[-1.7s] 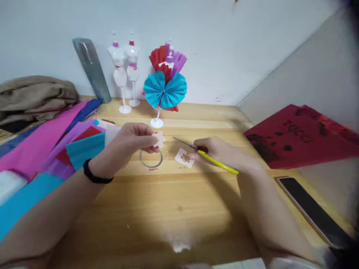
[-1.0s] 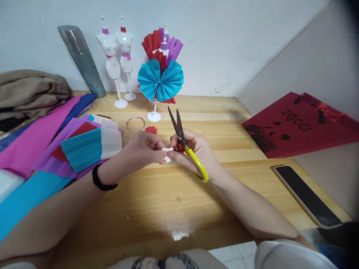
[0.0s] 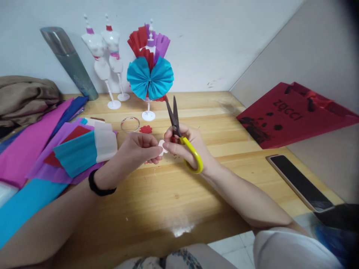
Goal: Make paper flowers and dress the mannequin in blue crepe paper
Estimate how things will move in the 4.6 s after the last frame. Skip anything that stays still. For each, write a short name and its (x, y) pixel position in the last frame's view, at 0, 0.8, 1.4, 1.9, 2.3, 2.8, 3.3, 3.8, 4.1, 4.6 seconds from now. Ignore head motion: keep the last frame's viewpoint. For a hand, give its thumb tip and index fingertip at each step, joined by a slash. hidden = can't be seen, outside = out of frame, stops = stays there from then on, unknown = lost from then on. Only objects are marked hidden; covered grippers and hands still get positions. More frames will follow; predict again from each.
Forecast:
yellow-handled scissors: (180, 137) (171, 143) (166, 148) stops
small pale pink paper flower: (162, 147) (153, 135) (152, 134) (152, 136) (152, 135) (151, 135) (152, 136) stops
left hand: (167, 151)/(161, 155) (158, 135)/(152, 142) (156, 134)/(152, 142) (159, 137)/(152, 143) (159, 135)/(152, 142) (159, 135)/(154, 142) (159, 135)/(154, 144) (159, 135)/(154, 143) (159, 136)/(156, 143) (160, 137)/(158, 142)
right hand: (157, 149)/(169, 141) (165, 149)/(160, 150) (158, 156)/(153, 154) (161, 152)/(155, 153) (161, 151)/(149, 150) (161, 152)/(154, 154) (159, 151)/(157, 155) (160, 149)/(159, 158) (161, 150)/(157, 155) (163, 149)/(159, 156)

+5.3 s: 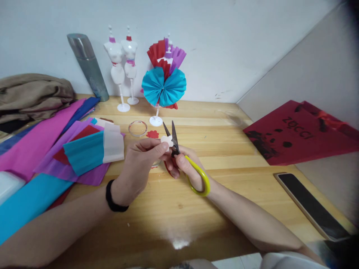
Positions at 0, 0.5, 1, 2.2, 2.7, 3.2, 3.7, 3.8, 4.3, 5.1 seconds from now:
left hand: (173, 143)/(170, 149) (174, 143)/(168, 149) (172, 141)/(165, 144) (170, 140)/(165, 146) (167, 140)/(163, 148) (166, 137)/(164, 144) stops
right hand: (175, 155)/(164, 161) (176, 156)/(167, 161) (178, 158)/(175, 166) (177, 160)/(172, 165) (171, 158)/(170, 162) (167, 162)/(168, 161) (168, 157)/(170, 164) (170, 156)/(171, 165) (171, 156)/(171, 164) (166, 158)/(170, 163)

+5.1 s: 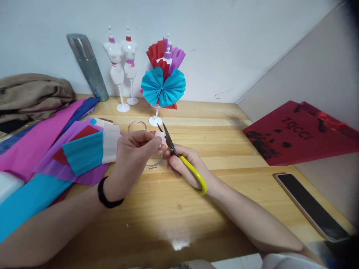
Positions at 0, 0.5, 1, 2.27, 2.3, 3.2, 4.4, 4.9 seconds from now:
yellow-handled scissors: (176, 154) (192, 146) (192, 148) (197, 138) (197, 137) (174, 154) stops
small pale pink paper flower: (160, 137) (167, 142) (173, 153) (172, 151) (171, 150) (161, 139) stops
left hand: (164, 137)/(162, 145) (168, 143)/(166, 149) (174, 155)/(169, 157) (178, 151)/(171, 159) (177, 150)/(170, 159) (165, 139)/(162, 147) (165, 139)/(162, 145) (165, 140)/(161, 144)
right hand: (165, 159)/(169, 163) (173, 150)/(178, 146) (170, 157)/(177, 144) (179, 145)/(179, 137) (179, 145)/(179, 137) (170, 160)/(160, 157) (169, 157)/(161, 161) (168, 157)/(160, 159)

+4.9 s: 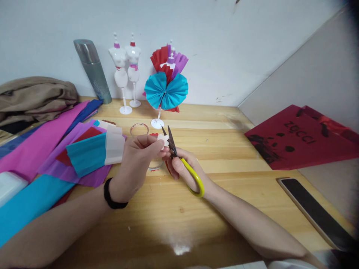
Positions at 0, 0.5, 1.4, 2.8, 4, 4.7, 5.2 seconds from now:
yellow-handled scissors: (177, 156) (176, 156) (176, 156) (177, 156) (185, 155) (185, 156) (195, 143)
right hand: (172, 160)/(163, 161) (169, 161)/(166, 165) (169, 160)/(167, 164) (170, 161)/(170, 165) (177, 162)/(181, 168) (177, 163)/(182, 169) (175, 150)/(183, 145)

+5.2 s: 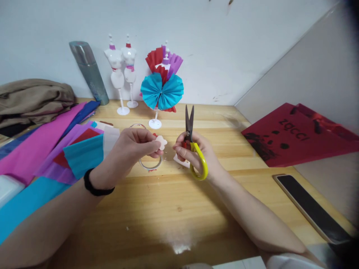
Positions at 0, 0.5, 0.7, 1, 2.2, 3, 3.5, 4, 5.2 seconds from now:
yellow-handled scissors: (190, 142) (185, 150) (187, 148) (191, 145) (180, 156) (177, 158) (177, 158) (177, 158) (180, 159)
small pale pink paper flower: (161, 143) (169, 155) (170, 154) (172, 149) (161, 142) (160, 144) stops
left hand: (166, 144)/(160, 148) (175, 158)/(168, 164) (176, 155)/(169, 161) (177, 148)/(172, 156) (166, 142)/(160, 148) (164, 146)/(159, 152) (164, 147)/(160, 151) (164, 147)/(160, 151) (165, 151)/(163, 153)
right hand: (171, 150)/(180, 144) (165, 161)/(174, 150) (167, 159)/(176, 151) (170, 152)/(178, 144) (175, 166)/(170, 164) (169, 169)/(167, 165) (170, 168)/(169, 166) (171, 167)/(172, 168) (175, 170)/(172, 169)

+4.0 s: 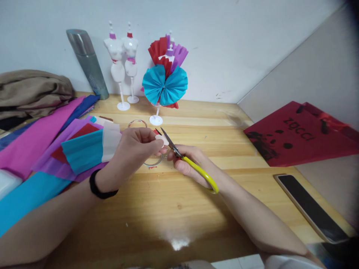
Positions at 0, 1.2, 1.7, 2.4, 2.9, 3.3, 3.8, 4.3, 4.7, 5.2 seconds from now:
right hand: (174, 165)/(174, 166) (178, 168)/(174, 167) (181, 166)/(177, 169) (178, 168)/(177, 168) (177, 166)/(180, 168) (179, 166)/(181, 168) (179, 165)/(181, 167) (178, 165)/(184, 167) stops

